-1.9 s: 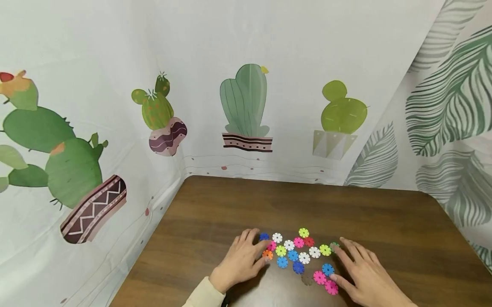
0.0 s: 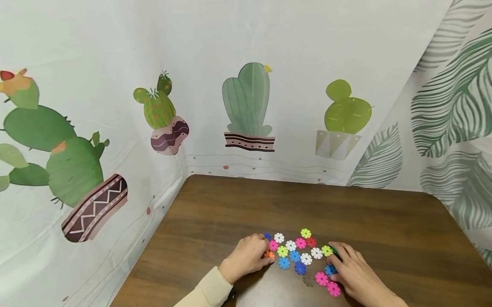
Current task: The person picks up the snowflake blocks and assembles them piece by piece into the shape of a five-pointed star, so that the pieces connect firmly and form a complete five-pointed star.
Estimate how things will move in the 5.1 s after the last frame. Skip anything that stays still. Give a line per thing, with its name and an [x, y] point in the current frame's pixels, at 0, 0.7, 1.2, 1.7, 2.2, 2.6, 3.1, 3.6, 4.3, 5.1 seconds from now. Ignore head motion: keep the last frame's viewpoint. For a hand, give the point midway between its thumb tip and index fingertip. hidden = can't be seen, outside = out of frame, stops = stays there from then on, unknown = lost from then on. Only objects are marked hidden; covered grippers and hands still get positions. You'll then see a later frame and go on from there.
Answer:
orange snowflake block: [270, 255] [273, 263] [277, 254] [279, 246] [289, 244] [299, 247] [303, 251] [303, 258] [301, 249] [291, 243]
light blue snowflake block: [330, 270] [333, 273] [333, 250] [332, 239] [329, 240] [318, 248] [318, 251] [315, 257] [314, 248] [303, 242]
left hand: [270, 260] [274, 267] [278, 259] [283, 250] [293, 248] [301, 251] [304, 255] [304, 261] [303, 253] [294, 246]
right hand: [332, 274] [334, 275] [333, 255] [337, 244] [334, 246] [324, 252] [321, 257] [318, 263] [314, 247] [322, 255]

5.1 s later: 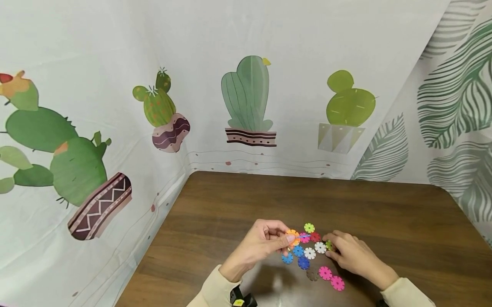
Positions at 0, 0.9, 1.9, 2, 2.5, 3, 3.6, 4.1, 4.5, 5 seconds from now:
yellow snowflake block: [329, 246] [339, 246] [314, 235] [311, 237] [308, 236] [305, 240] [304, 243] [304, 245] [306, 246] [308, 243]
right hand: [325, 249] [340, 249] [315, 240] [312, 242] [309, 244] [310, 246] [311, 250] [310, 252] [311, 253] [310, 245]

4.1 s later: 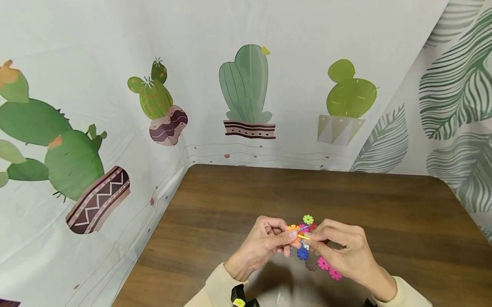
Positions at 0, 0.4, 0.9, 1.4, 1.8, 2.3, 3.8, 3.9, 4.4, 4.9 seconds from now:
orange snowflake block: [294, 233] [295, 233] [295, 231] [291, 246] [308, 293] [306, 296] [302, 291] stops
light blue snowflake block: [304, 228] [306, 228] [306, 224] [303, 246] [320, 299] [316, 304] [313, 293] stops
yellow snowflake block: [304, 237] [305, 237] [307, 234] [302, 253] [313, 304] [310, 303] stops
left hand: [296, 240] [297, 238] [299, 234] [295, 251] [309, 298] [305, 301] [291, 251] [291, 250] [290, 253] [295, 257]
right hand: [310, 244] [310, 245] [310, 237] [320, 230] [321, 228] [318, 232] stops

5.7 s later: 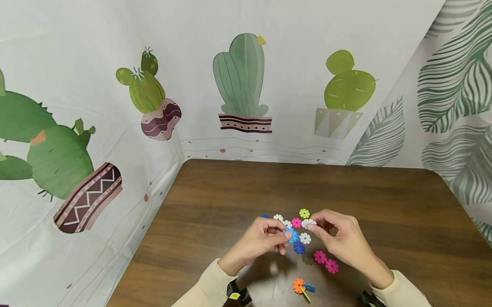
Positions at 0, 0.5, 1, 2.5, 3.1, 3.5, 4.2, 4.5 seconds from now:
light blue snowflake block: [290, 235] [291, 234] [293, 235] [294, 238] [293, 228] [286, 225] [283, 224] [281, 223]
white snowflake block: [308, 224] [309, 231] [307, 233] [305, 239] [302, 234] [294, 234] [290, 233] [288, 232]
left hand: [292, 240] [292, 240] [295, 239] [296, 243] [294, 229] [287, 226] [283, 225] [282, 224]
right hand: [309, 229] [309, 235] [307, 238] [307, 249] [308, 244] [307, 235] [330, 227] [340, 227]

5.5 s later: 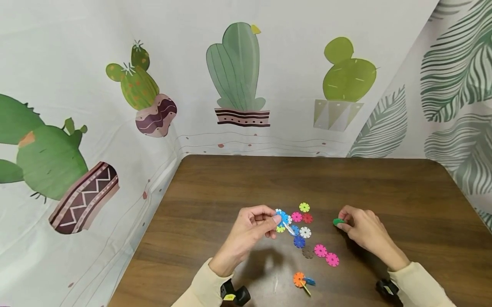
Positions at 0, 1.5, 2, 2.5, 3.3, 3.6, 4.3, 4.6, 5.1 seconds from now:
light blue snowflake block: [281, 219] [286, 222] [293, 222] [296, 223] [298, 227] [295, 224] [290, 238] [295, 253] [299, 263]
white snowflake block: [288, 229] [293, 231] [300, 233] [306, 232] [306, 237] [303, 235] [294, 248] [298, 264] [300, 273]
green snowflake block: [339, 222] [315, 223] [309, 223] [309, 222] [309, 227] [307, 225] [301, 242] [304, 257] [307, 270]
left hand: [281, 221] [287, 224] [294, 224] [298, 225] [301, 229] [296, 227] [290, 243] [295, 257] [299, 267]
right hand: [340, 224] [320, 227] [315, 228] [314, 229] [313, 237] [313, 230] [322, 245] [323, 253] [327, 255]

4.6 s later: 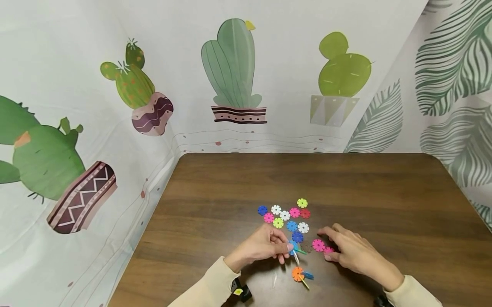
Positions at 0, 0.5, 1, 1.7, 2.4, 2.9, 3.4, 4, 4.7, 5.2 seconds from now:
light blue snowflake block: [293, 248] [297, 258] [297, 267] [294, 264] stops
white snowflake block: [296, 258] [299, 268] [297, 275] stops
green snowflake block: [302, 252] [306, 264] [304, 274] stops
brown snowflake block: [306, 246] [306, 246] [306, 246] [306, 246] [304, 246] [297, 230] [303, 227] [303, 230] stops
pink snowflake block: [328, 252] [328, 252] [331, 249] [332, 249] [331, 249] [325, 235] [323, 223] [318, 226] stops
left hand: [293, 252] [297, 262] [297, 268] [305, 251] [306, 249] [300, 233] [306, 233] [305, 237] stops
right hand: [321, 247] [325, 250] [327, 251] [330, 257] [329, 258] [323, 243] [323, 229] [320, 232] [316, 236] [315, 236]

